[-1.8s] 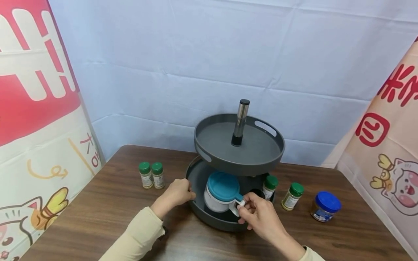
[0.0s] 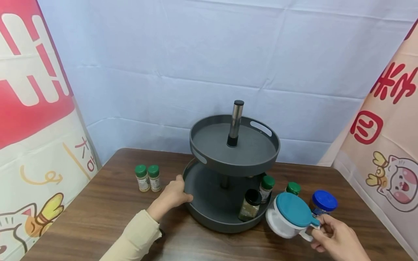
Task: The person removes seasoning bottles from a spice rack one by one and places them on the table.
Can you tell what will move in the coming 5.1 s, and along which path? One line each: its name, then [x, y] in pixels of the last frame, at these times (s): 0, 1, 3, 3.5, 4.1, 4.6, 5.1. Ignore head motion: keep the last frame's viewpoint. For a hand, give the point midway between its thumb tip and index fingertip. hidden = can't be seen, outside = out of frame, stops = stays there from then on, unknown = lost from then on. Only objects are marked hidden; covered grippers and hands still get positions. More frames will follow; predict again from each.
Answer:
white seasoning pot with teal lid: [289, 215] [302, 216] [309, 218] stops
right hand: [315, 230] [332, 236] unknown

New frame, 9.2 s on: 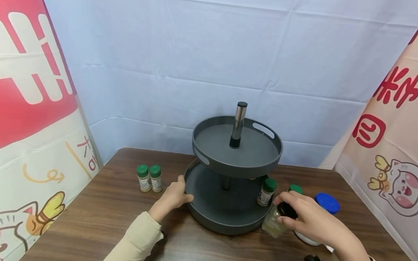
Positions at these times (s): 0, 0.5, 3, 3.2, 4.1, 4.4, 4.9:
glass spice jar with black lid: [278, 220] [296, 235] [359, 236] [359, 233] stops
right hand: [277, 212] [297, 228] [363, 230] [362, 225] [360, 221] [358, 221] [357, 218]

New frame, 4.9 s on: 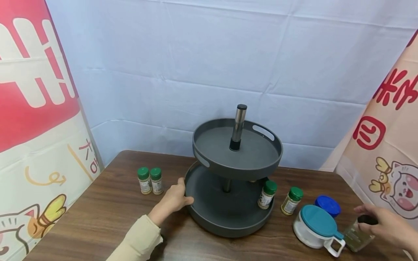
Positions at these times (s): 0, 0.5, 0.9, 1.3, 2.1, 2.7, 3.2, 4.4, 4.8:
left hand: [192, 187] [194, 188] [197, 191] [205, 195] [230, 217] [232, 226] [230, 227] [202, 214] [197, 209]
right hand: [359, 221] [351, 219] [338, 219] [324, 225] [299, 238] [287, 249] [286, 251] outside outside

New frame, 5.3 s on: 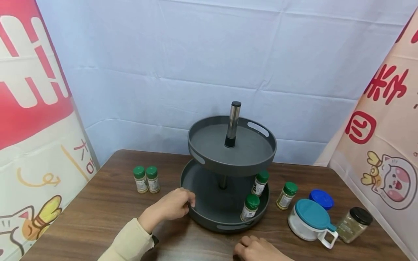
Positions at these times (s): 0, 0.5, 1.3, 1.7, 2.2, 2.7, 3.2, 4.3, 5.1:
left hand: [194, 206] [206, 215] [222, 222] [222, 223] [220, 223] [211, 219] [202, 214] [201, 212] [211, 219]
right hand: outside [258, 253] [273, 240] [275, 240] [270, 245] [260, 251] [244, 257] [247, 256] [273, 247]

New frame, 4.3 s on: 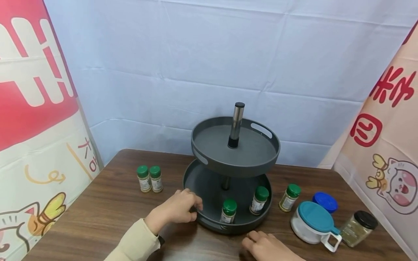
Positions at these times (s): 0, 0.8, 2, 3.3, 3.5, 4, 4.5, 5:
left hand: [203, 212] [213, 219] [201, 211] [197, 194] [194, 187] [191, 186] stops
right hand: [248, 257] [275, 249] outside [247, 255] [245, 252] [244, 244] [237, 229] [225, 212]

